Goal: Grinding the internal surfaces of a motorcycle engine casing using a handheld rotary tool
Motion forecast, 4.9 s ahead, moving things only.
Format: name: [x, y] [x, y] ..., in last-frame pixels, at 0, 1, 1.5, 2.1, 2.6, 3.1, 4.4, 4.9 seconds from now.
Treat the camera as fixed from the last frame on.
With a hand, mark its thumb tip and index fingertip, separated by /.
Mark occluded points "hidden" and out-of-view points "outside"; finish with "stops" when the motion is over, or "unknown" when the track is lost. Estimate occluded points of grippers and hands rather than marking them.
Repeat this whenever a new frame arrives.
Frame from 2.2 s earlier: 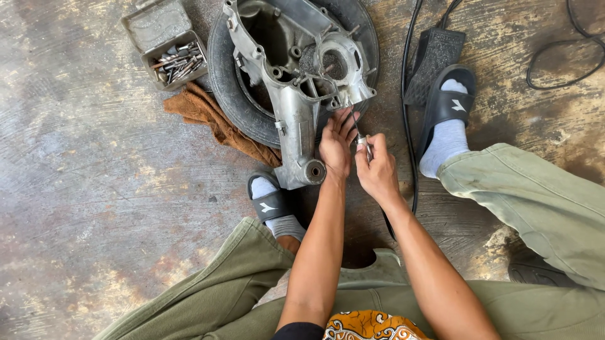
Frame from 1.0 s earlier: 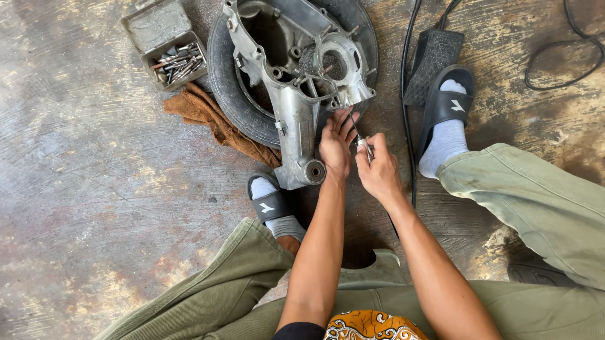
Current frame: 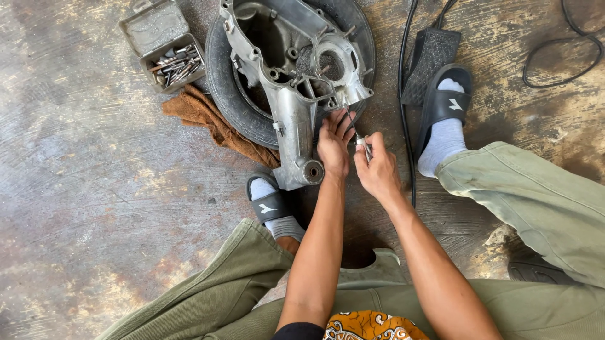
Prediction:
handheld rotary grinding tool: [363, 145] [372, 141] [385, 137] [388, 136] [387, 144] [394, 143] [399, 142] [398, 140]
left hand: [325, 121]/[340, 108] [334, 120]/[343, 108] [347, 107]/[345, 116] [359, 97]/[349, 113] [371, 134]/[378, 128] [390, 141]/[386, 137] [396, 140]/[390, 139] [395, 136]/[390, 135]
right hand: [359, 149]/[364, 143] [372, 140]/[371, 133] [387, 139]/[391, 131] [388, 138]/[393, 131] [381, 147]/[384, 139] [388, 148]/[388, 137] [392, 144]/[393, 135] [392, 141]/[394, 131]

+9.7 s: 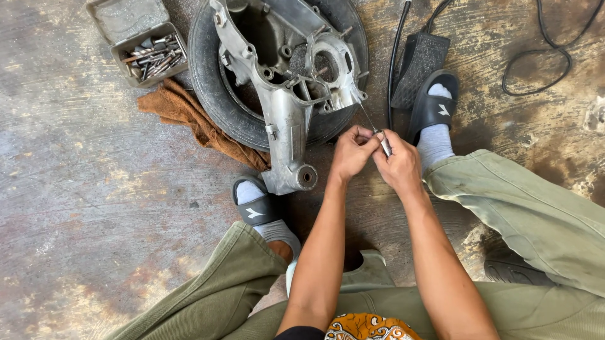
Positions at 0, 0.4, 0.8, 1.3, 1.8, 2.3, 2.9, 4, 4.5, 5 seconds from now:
handheld rotary grinding tool: [384, 144] [383, 145] [386, 142] [383, 143] [381, 143] [381, 141] [379, 139] [376, 137] stops
left hand: [380, 139]/[374, 138] [380, 139]/[374, 138] [383, 139]/[376, 137] [379, 139]/[372, 137] [379, 139]/[373, 137] [379, 136]/[372, 134] [378, 135]/[372, 133] [374, 133]/[368, 130] [374, 130]/[368, 127] [372, 128]/[367, 126]
right hand: [378, 142]/[378, 134] [379, 143]/[378, 134] [381, 142]/[379, 134] [378, 142]/[377, 134] [377, 142]/[375, 133] [377, 139]/[376, 130] [375, 141]/[376, 129] [372, 139]/[373, 126] [372, 136]/[372, 123] [370, 135]/[371, 121]

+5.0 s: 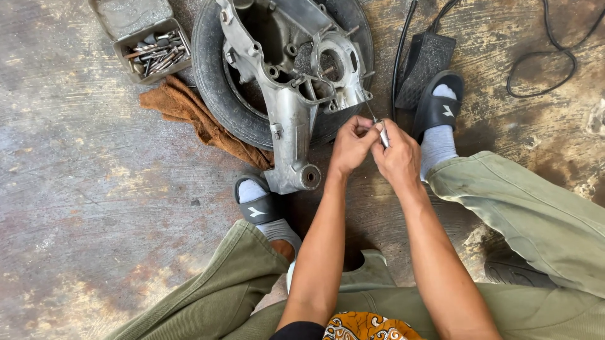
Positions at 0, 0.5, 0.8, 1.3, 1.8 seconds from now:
handheld rotary grinding tool: [382, 134] [408, 121] [406, 117] [397, 111] [388, 115]
left hand: [380, 129]/[375, 127] [367, 92]/[346, 114] [348, 87]/[336, 108] [335, 126]/[322, 109] [355, 133]/[331, 93]
right hand: [377, 136]/[379, 122] [401, 120]/[403, 114] [401, 117]/[402, 113] [392, 112]/[395, 107] [382, 118]/[384, 111]

